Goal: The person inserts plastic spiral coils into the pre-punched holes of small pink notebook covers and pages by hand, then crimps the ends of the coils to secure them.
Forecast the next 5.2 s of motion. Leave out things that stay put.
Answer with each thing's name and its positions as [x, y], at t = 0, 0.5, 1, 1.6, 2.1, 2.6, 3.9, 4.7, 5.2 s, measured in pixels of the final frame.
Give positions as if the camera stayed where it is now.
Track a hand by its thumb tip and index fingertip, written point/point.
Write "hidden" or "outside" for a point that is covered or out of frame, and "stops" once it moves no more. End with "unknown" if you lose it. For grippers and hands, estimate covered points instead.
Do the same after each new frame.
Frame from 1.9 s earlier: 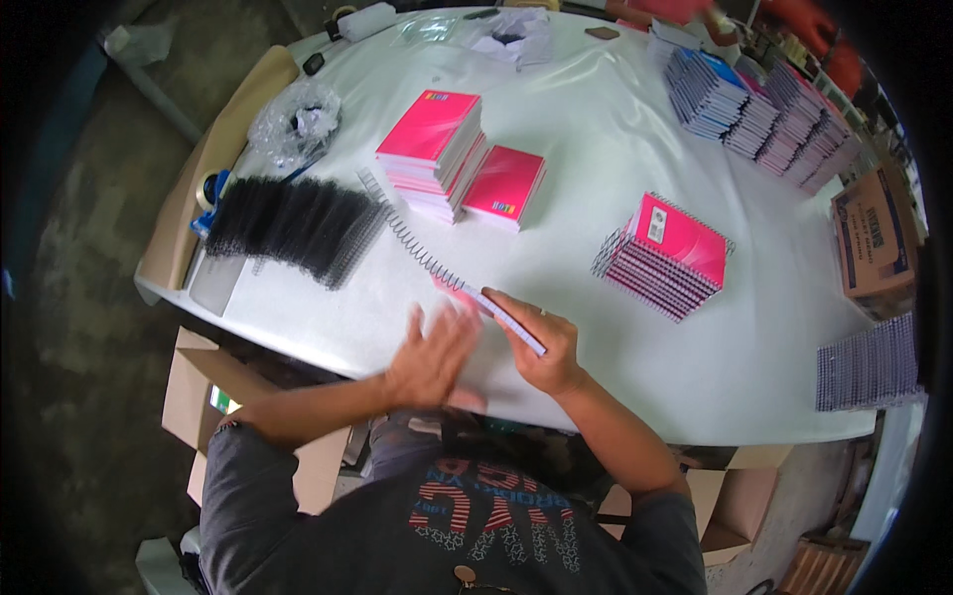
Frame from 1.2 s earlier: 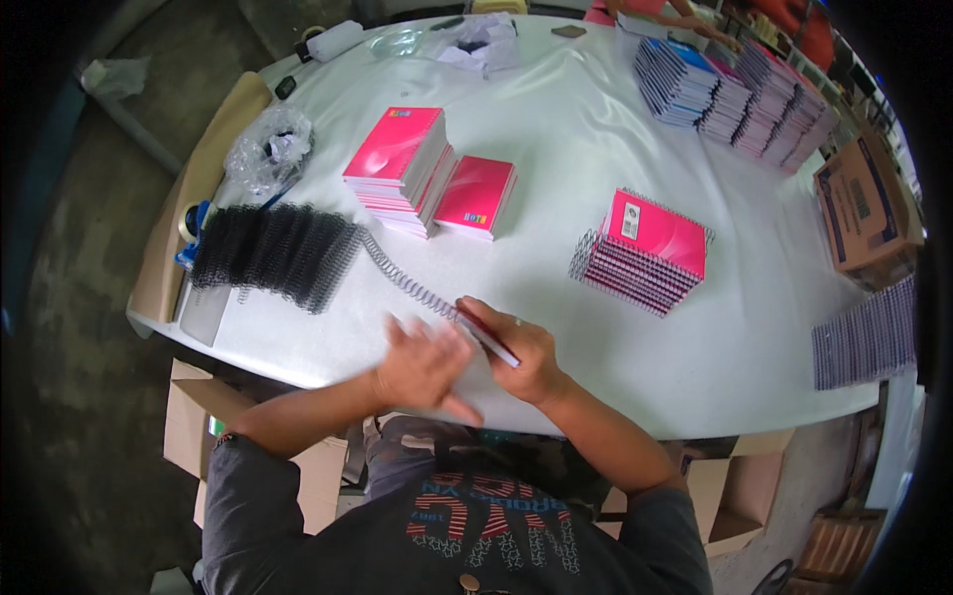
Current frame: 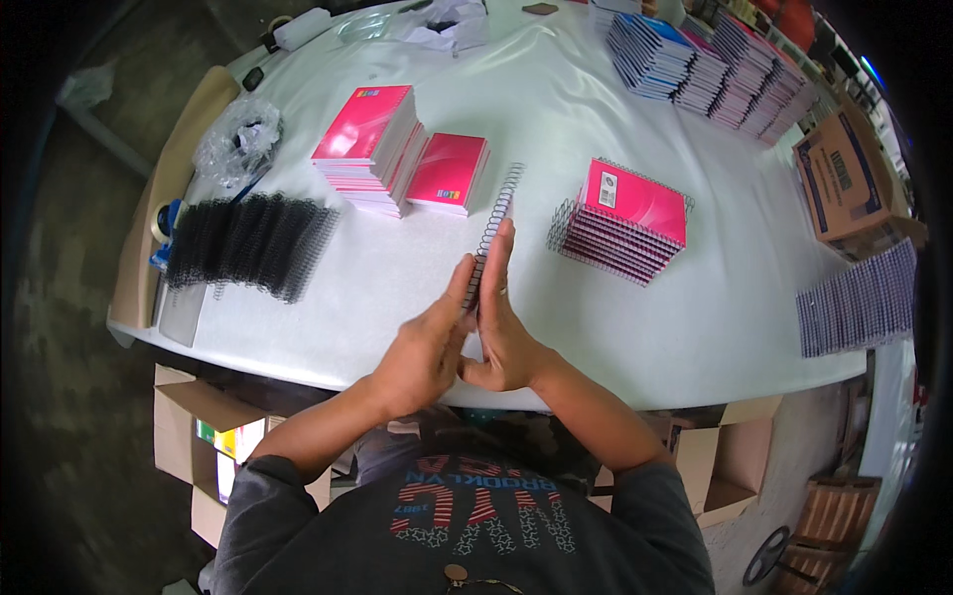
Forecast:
small pink notebook: [479, 283] [495, 316] [491, 319] [490, 305] [488, 320] [545, 290] [631, 193] [637, 198] [637, 198]
small pink notebook: [447, 170] [447, 170] [447, 170] [447, 170] [447, 170] [447, 170] [448, 164] [424, 263] [430, 274]
black spiral coil: [491, 234] [515, 283] [513, 295] [516, 268] [508, 285] [575, 271] [619, 215] [647, 176] [647, 176]
left hand: [477, 331]/[458, 252] [456, 275]/[456, 265] [476, 263]/[480, 261] [468, 252]/[480, 248] [459, 282]/[453, 271] [506, 281]/[513, 263] [439, 202]/[453, 164] [386, 276]/[393, 244] [306, 234]/[294, 227]
right hand: [446, 344]/[486, 240] [482, 285]/[485, 265] [485, 290]/[486, 269] [493, 268]/[497, 258] [479, 293]/[487, 277] [555, 262]/[559, 248] [675, 236]/[693, 230] [445, 277]/[429, 252] [445, 289]/[428, 259]

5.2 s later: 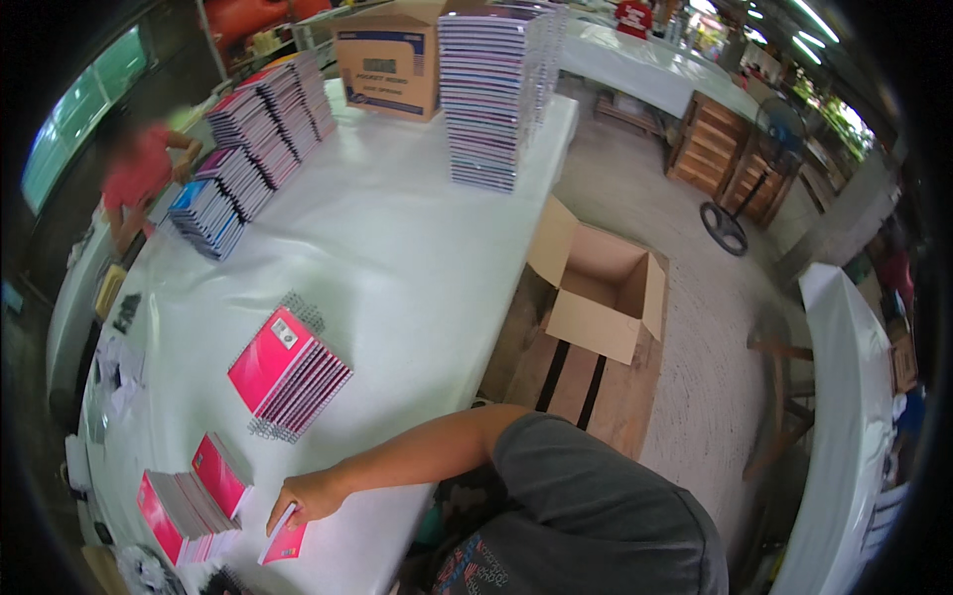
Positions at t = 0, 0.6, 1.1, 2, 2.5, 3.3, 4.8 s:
small pink notebook: [284, 535] [281, 518] [279, 508] [286, 504] [279, 500] [286, 519] [345, 592]
black spiral coil: hidden hidden hidden hidden hidden [246, 558] outside
left hand: [236, 589]/[228, 593] [233, 588]/outside [251, 576]/[249, 585] [226, 594]/outside [213, 569]/[227, 565] [259, 552]/[250, 549] outside
right hand: [299, 532]/[272, 532] [293, 513]/[267, 516] [292, 496]/[271, 497] [297, 492]/[280, 490] [290, 488]/[271, 485] [301, 509]/[282, 509] [357, 573]/[332, 582]

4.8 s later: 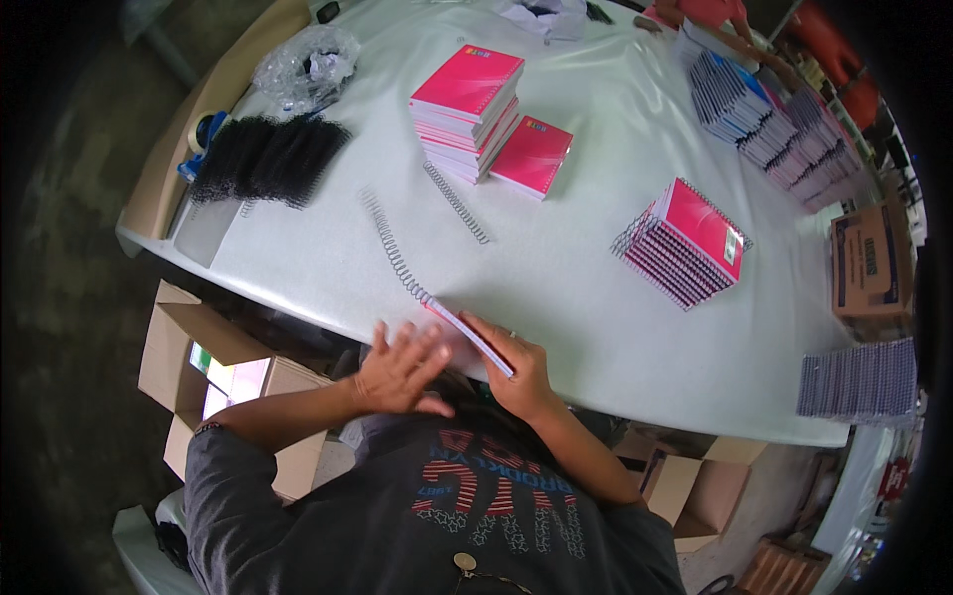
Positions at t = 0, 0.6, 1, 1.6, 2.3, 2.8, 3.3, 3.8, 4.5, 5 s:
small pink notebook: [469, 336] [480, 341] [469, 355] [482, 344] [571, 322] [592, 333] [587, 336] [595, 326] [582, 340] [754, 202]
black spiral coil: [393, 253] [404, 263] [394, 281] [432, 286] [601, 309] [623, 314] [618, 326] [626, 310] [620, 339] [741, 229]
left hand: [443, 417]/[439, 341] [447, 434]/[467, 362] [451, 380]/[452, 293] [469, 423]/[483, 336] [562, 307]/[569, 294] [589, 291]/[590, 290] [598, 286]/[602, 286] [596, 281]/[607, 275] [573, 306]/[574, 294] [713, 171]/[698, 143]
right hand: [482, 340]/[468, 314] [485, 351]/[476, 310] [470, 360]/[461, 315] [473, 352]/[477, 309] [571, 326]/[598, 263] [600, 316]/[620, 294] [586, 311]/[594, 288] [614, 300]/[615, 296] [592, 325]/[602, 314] [761, 254]/[778, 252]

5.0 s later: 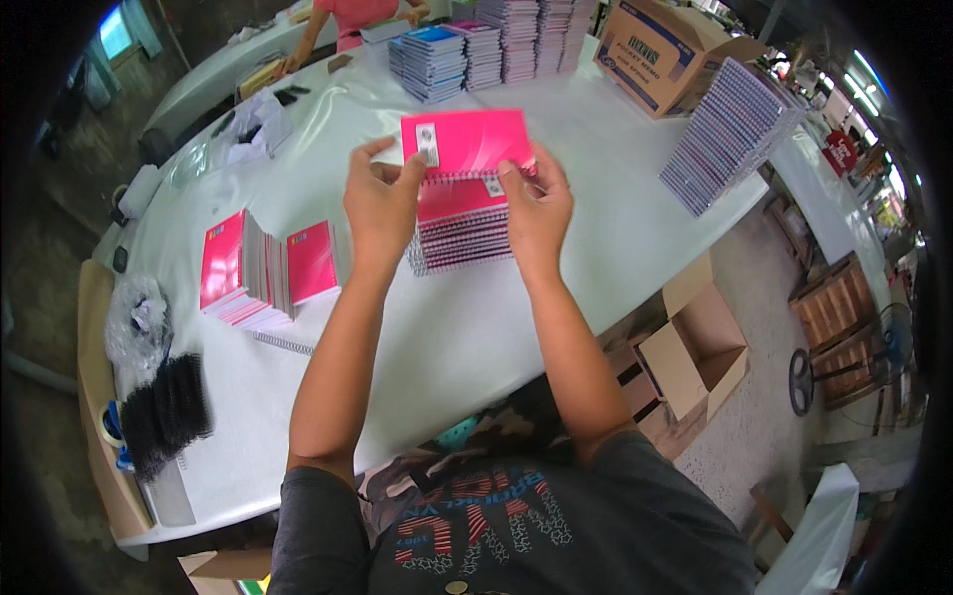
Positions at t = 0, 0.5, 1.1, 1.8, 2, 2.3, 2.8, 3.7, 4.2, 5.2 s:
small pink notebook: [466, 143] [465, 191] stops
small pink notebook: [311, 262] [311, 262] [337, 274] [375, 296] [372, 302] [368, 310] [375, 297] [378, 312] [374, 321] [371, 329]
black spiral coil: [471, 174] [464, 213] stops
black spiral coil: [284, 344] [284, 344] [284, 344] [284, 344] [273, 352] [264, 366] [284, 328] [280, 363] [273, 351] [258, 340]
left hand: [416, 159]/[394, 147] [399, 206]/[380, 195] [343, 305]/[331, 278] [318, 313]/[314, 297] [298, 350]/[292, 345] [268, 382]/[241, 366] [299, 306]/[310, 302] [300, 315]/[311, 340] [320, 337]/[309, 316] [322, 332]/[312, 320]
right hand: [511, 169]/[529, 149] [510, 203]/[524, 182] [340, 286]/[335, 250] [385, 300]/[367, 281] [379, 305]/[363, 291] [379, 315]/[358, 297] [381, 300]/[365, 283] [385, 315]/[368, 304] [381, 324]/[364, 313] [378, 331]/[360, 321]

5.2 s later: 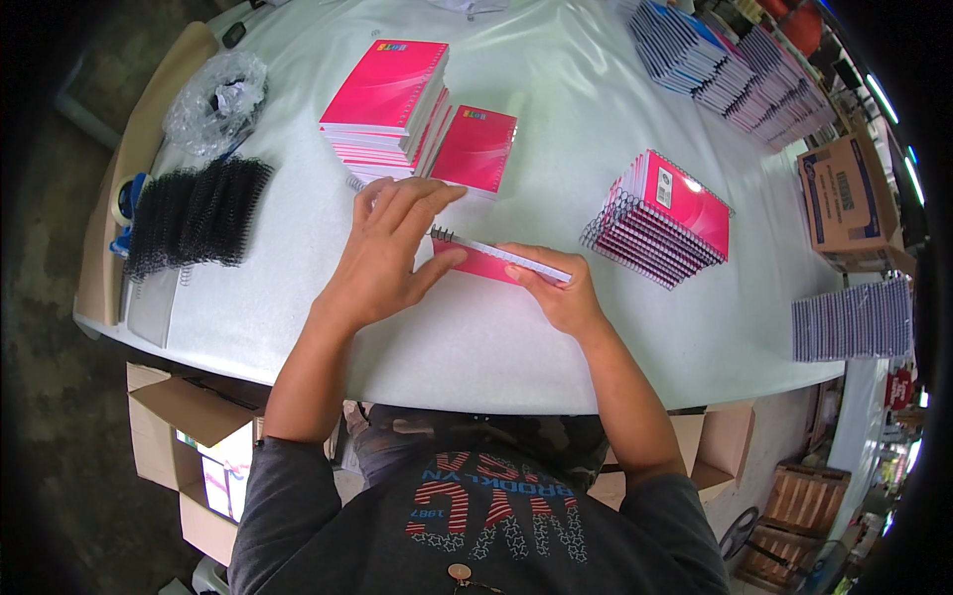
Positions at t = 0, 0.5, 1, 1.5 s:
small pink notebook: [497, 260] [494, 267] [490, 267] [500, 322]
black spiral coil: [399, 213] [394, 252] [378, 230] [416, 249]
left hand: [459, 239]/[458, 218] [440, 259]/[442, 239] [440, 245]/[439, 226] [469, 392]/[453, 294]
right hand: [511, 271]/[498, 249] [507, 274]/[493, 253] [501, 279]/[488, 253] [505, 329]/[497, 299]

